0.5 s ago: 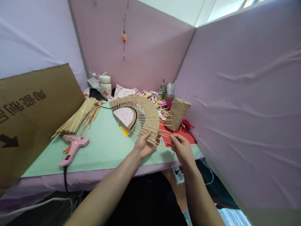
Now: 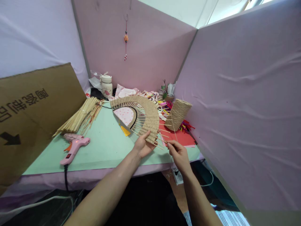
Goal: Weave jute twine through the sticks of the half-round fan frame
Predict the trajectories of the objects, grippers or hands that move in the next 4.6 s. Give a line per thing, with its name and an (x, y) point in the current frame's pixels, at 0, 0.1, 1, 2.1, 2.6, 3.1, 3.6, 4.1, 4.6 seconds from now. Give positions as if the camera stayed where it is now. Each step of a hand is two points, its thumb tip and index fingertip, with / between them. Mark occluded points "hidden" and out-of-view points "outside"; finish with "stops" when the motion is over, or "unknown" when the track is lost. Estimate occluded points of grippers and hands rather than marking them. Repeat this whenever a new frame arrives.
jute twine strand: (167, 143) (163, 146) (169, 149) (148, 152) (167, 149) (166, 147) (167, 145) (161, 141) (160, 142)
left hand: (151, 131)/(157, 130) (151, 130)/(158, 130) (154, 134)/(155, 134) (152, 132)/(155, 136) (152, 133)/(154, 136) (152, 134)/(154, 136) (152, 134)/(154, 137) stops
right hand: (167, 144)/(164, 143) (162, 147)/(159, 145) (170, 148)/(169, 152) (149, 157)/(144, 153) (167, 150)/(166, 149) (167, 148)/(167, 149) (168, 145)/(168, 147) (157, 137)/(158, 143) (157, 139)/(159, 143)

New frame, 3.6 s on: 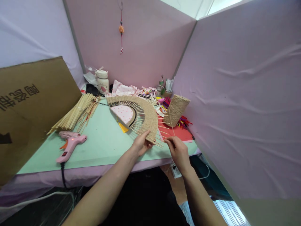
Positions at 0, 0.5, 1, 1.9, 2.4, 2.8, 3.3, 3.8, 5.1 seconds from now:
jute twine strand: (166, 141) (159, 137) (158, 138) (164, 135) (172, 136) (164, 130) (160, 130) (167, 124) (157, 118)
left hand: (150, 130)/(153, 133) (151, 131)/(155, 134) (152, 132)/(154, 134) (154, 136)/(157, 137) (154, 136)/(157, 136) (154, 136)/(158, 136) (151, 132)/(157, 133) (150, 132)/(157, 133) (147, 132)/(155, 136)
right hand: (167, 141)/(166, 142) (156, 133)/(156, 139) (155, 135)/(157, 139) (162, 133)/(164, 138) (172, 136)/(174, 132) (161, 129)/(163, 131) (158, 127)/(157, 130) (167, 123)/(168, 127) (155, 115)/(155, 118)

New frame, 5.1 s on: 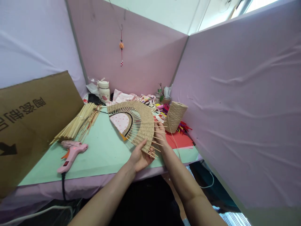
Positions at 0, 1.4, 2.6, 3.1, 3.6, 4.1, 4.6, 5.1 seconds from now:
half-round woven fan frame: (137, 119) (121, 125) (121, 122) (122, 119) (123, 119) (121, 119) stops
jute twine strand: (157, 124) (138, 129) (147, 118) (137, 104) (138, 108) (133, 109) (130, 108) (131, 101)
left hand: (147, 140)/(155, 143) (137, 135)/(136, 126) (133, 134)/(133, 127) (133, 134)/(134, 127) (135, 134)/(134, 127) (132, 135)/(129, 122) (123, 117)/(122, 108) (130, 115)/(129, 107)
right hand: (154, 122)/(155, 125) (132, 130)/(140, 131) (147, 116)/(149, 118) (139, 106)/(136, 108) (136, 106)/(137, 109) (132, 106)/(133, 109) (127, 107)/(129, 110) (129, 103)/(132, 101)

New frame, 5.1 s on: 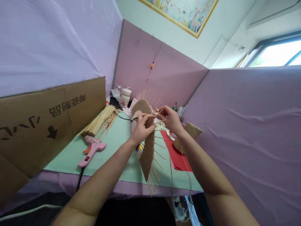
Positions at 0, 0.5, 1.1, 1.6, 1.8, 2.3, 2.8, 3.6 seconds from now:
jute twine strand: (159, 114) (167, 110) (164, 101) (157, 99) (157, 95) (155, 99) stops
left hand: (155, 126)/(156, 118) (154, 126)/(156, 119) (154, 126)/(155, 118) (154, 127)/(155, 118) (154, 127)/(155, 118) (154, 126)/(155, 118) (154, 121)/(153, 110) (155, 119)/(154, 113)
right hand: (157, 115)/(159, 114) (169, 112)/(168, 112) (164, 100)/(165, 102) (156, 96)/(159, 97) (157, 94)/(157, 96) (154, 98)/(157, 97) unknown

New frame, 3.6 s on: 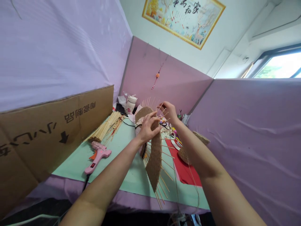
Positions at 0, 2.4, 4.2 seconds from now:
jute twine strand: (159, 107) (158, 113) (160, 103)
left hand: (161, 126)/(160, 121) (149, 110)/(153, 104) (153, 104)/(153, 106)
right hand: (157, 107)/(159, 109) (152, 109)/(152, 111) (159, 103)/(159, 104)

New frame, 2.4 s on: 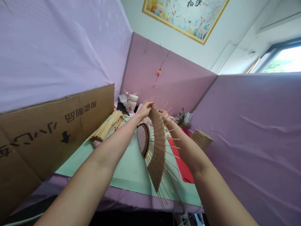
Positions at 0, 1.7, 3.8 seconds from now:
jute twine strand: (160, 112) (161, 101) (192, 166)
left hand: (150, 109)/(155, 103) (154, 102)/(154, 105) (127, 109)/(125, 107)
right hand: (153, 107)/(153, 110) (160, 102)/(161, 102) unknown

